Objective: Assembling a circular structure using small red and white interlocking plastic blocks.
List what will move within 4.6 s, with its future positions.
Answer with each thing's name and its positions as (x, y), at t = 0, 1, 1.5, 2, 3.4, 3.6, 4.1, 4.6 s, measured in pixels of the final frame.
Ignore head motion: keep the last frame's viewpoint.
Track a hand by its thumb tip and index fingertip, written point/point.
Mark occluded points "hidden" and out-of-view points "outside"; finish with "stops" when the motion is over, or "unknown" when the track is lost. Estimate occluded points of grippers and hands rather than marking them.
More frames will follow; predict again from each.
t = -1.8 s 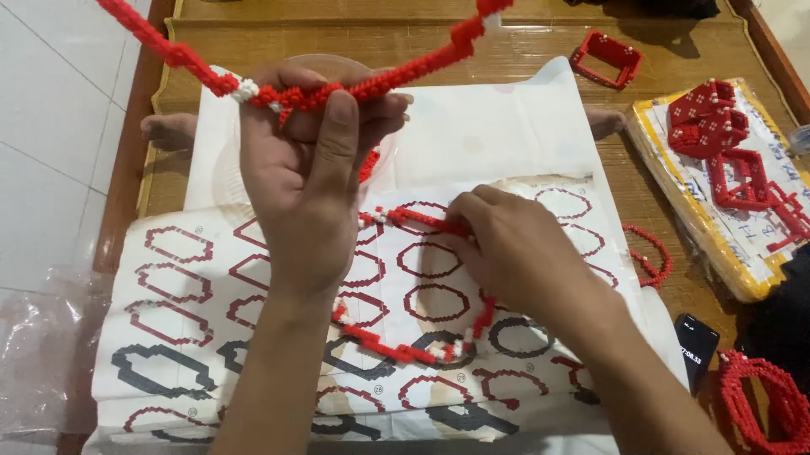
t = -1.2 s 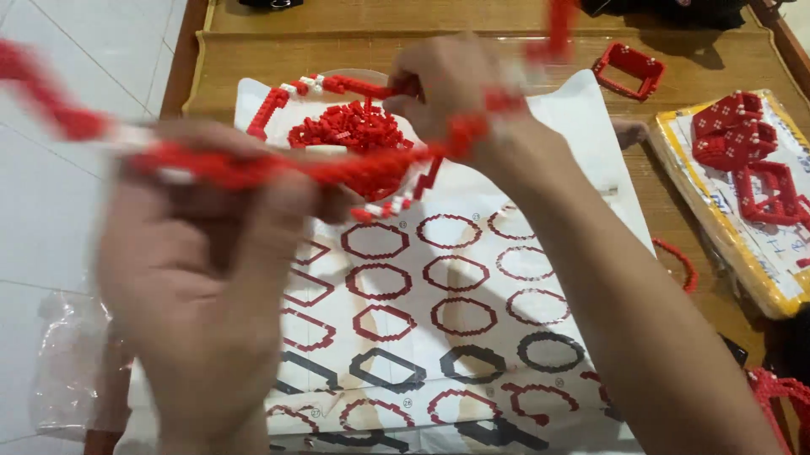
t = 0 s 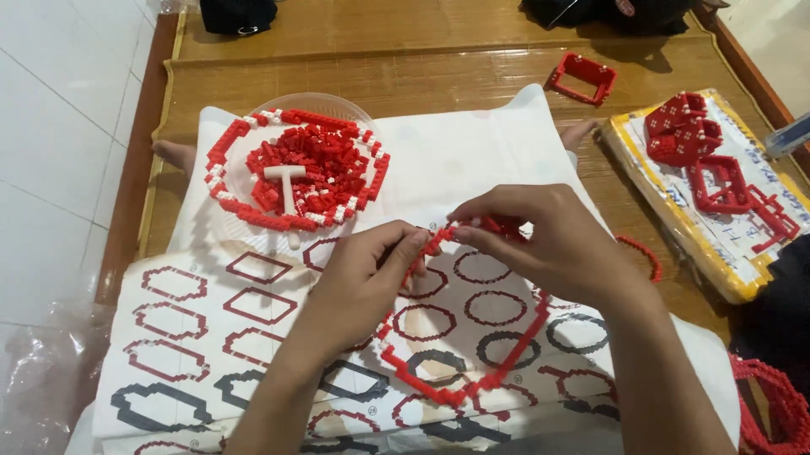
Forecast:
mostly red block ring with white corner accents: (464, 308) (432, 320) (434, 320) (442, 318) (459, 324) (454, 313) (464, 297) (461, 294)
left hand: (424, 232)/(429, 263) (426, 240)/(430, 254) (424, 235)/(427, 252) (413, 230)/(430, 252) (436, 244)/(434, 246) (436, 249)/(434, 242) (427, 250)/(415, 223) (421, 239)/(404, 205)
right hand: (458, 237)/(450, 221) (452, 230)/(441, 234) (450, 231)/(440, 233) (456, 223)/(441, 222) (440, 240)/(425, 234) (445, 233)/(431, 221) (462, 214)/(451, 200) (461, 213)/(450, 199)

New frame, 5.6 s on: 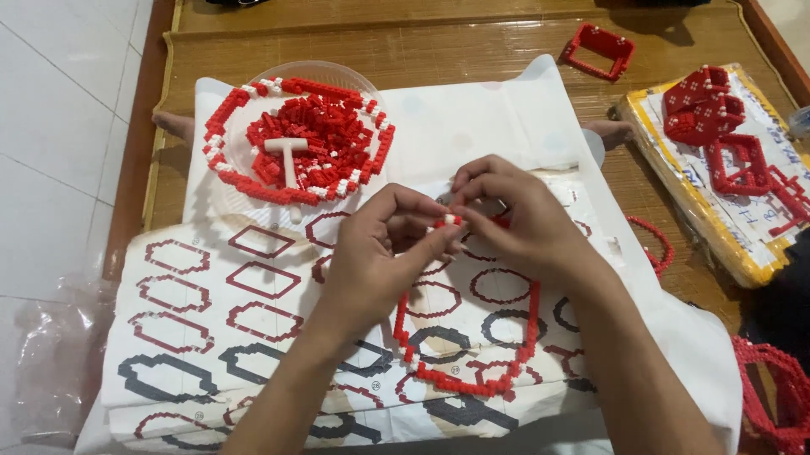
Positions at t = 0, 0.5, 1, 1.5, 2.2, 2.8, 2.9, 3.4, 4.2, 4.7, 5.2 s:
mostly red block ring with white corner accents: (466, 302) (445, 297) (449, 297) (449, 294) (452, 295) (452, 293) (453, 293) (460, 297) (455, 292) stops
left hand: (455, 239)/(447, 216) (425, 219)/(434, 200) (433, 220)/(437, 207) (430, 221)/(433, 202) (440, 219)/(438, 206) (442, 217)/(442, 203) (442, 218)/(443, 202) (458, 227)/(457, 211) (448, 227)/(441, 205) stops
right hand: (457, 210)/(451, 210) (457, 177)/(453, 166) (452, 209)/(440, 206) (449, 208)/(442, 197) (450, 208)/(445, 211) (448, 208)/(439, 206) (449, 209)/(439, 201) (447, 209)/(440, 201) (452, 198)/(442, 201) (447, 210)/(438, 213) (442, 204)/(438, 210)

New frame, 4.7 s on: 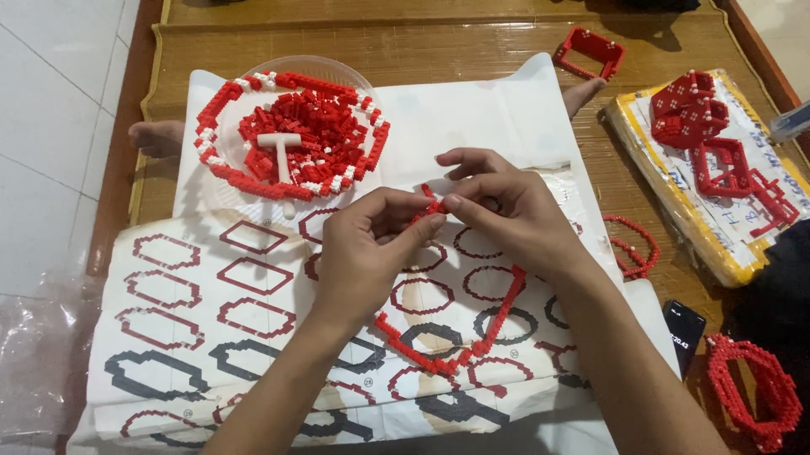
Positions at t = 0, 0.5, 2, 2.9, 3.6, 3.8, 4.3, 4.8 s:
mostly red block ring with white corner accents: (449, 287) (449, 288) (412, 300) (405, 130) (388, 126) (389, 127) (373, 136) (389, 144)
left hand: (446, 221)/(438, 200) (445, 216)/(435, 198) (423, 215)/(443, 216) (462, 253)/(455, 211) (443, 214)/(443, 207) (443, 214)/(443, 204) (433, 210)/(440, 205) (456, 220)/(460, 211)
right hand: (445, 205)/(436, 208) (441, 199)/(436, 205) (523, 153)/(484, 151) (477, 206)/(472, 188) (457, 203)/(455, 188) (457, 200)/(453, 186) (469, 188)/(465, 177) (458, 201)/(454, 189)

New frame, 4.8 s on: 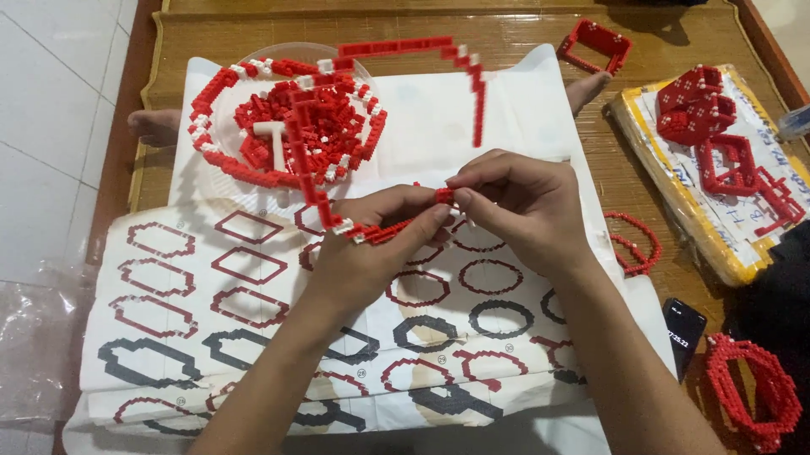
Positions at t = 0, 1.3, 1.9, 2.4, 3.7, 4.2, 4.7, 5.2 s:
mostly red block ring with white corner accents: (386, 134) (400, 141) (423, 155) (403, 135) (443, 102) (430, 108) (464, 107) (452, 110)
left hand: (452, 212)/(457, 204) (437, 202)/(449, 200) (442, 208)/(439, 193) (435, 210)/(420, 209) (414, 184)/(431, 201) (423, 193)/(420, 198) (432, 196)/(438, 209) (420, 189)/(428, 199)
right hand: (455, 194)/(452, 181) (448, 199)/(444, 185) (443, 198)/(439, 180) (440, 210)/(430, 208) (449, 199)/(445, 187) (439, 203)/(424, 184) (443, 207)/(438, 198) (446, 191)/(433, 176)

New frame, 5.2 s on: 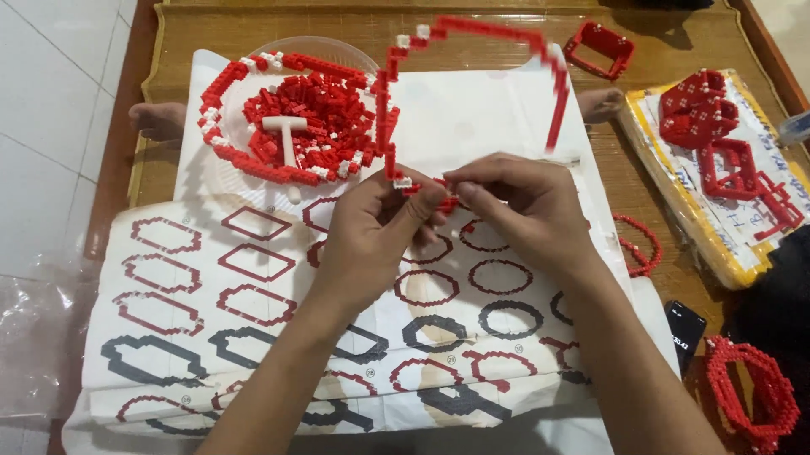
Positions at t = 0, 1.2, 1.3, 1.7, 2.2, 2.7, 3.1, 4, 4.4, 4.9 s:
mostly red block ring with white corner accents: (468, 109) (490, 81) (476, 90) (465, 83) (502, 90) (447, 83) (457, 81) (487, 85) (479, 77) (450, 81)
left hand: (436, 187)/(441, 199) (454, 211)/(459, 209) (444, 197)/(443, 196) (441, 188)/(442, 203) (459, 210)/(458, 214) (428, 182)/(424, 185) (442, 194)/(434, 194) (451, 201)/(447, 200) (449, 197)/(446, 192) (431, 188)/(446, 198)
right hand: (460, 190)/(446, 175) (461, 194)/(462, 179) (455, 192)/(458, 177) (457, 203)/(452, 185) (459, 201)/(457, 187) (460, 184)/(447, 171) (454, 198)/(442, 180) (461, 190)/(452, 181) (457, 198)/(446, 186) (463, 182)/(448, 173)

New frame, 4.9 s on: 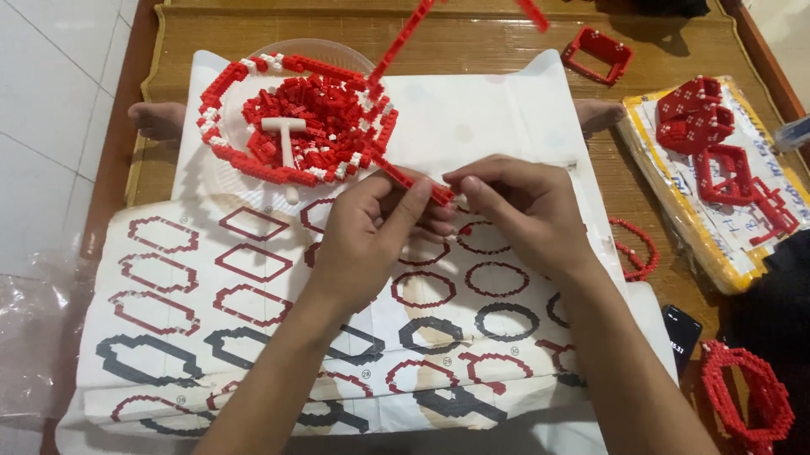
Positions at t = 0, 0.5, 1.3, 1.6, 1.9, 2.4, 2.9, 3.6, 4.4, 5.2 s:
mostly red block ring with white corner accents: (449, 82) (525, 105) (438, 90) (523, 79) (493, 82) (510, 93) (410, 97) (385, 102) (381, 106) (375, 111)
left hand: (430, 188)/(444, 198) (450, 205)/(453, 207) (439, 196)/(439, 189) (457, 209)/(454, 195) (437, 195)/(434, 185) (438, 192)/(441, 198) (440, 193)/(442, 186) (445, 197)/(446, 199) (450, 203)/(445, 203) (438, 189)/(446, 218)
right hand: (462, 183)/(447, 173) (449, 217)/(440, 198) (459, 203)/(454, 189) (458, 195)/(452, 178) (451, 199)/(440, 187) (458, 208)/(451, 197) (453, 205)/(439, 175) (458, 200)/(453, 190) (460, 204)/(455, 190) (454, 192)/(441, 168)

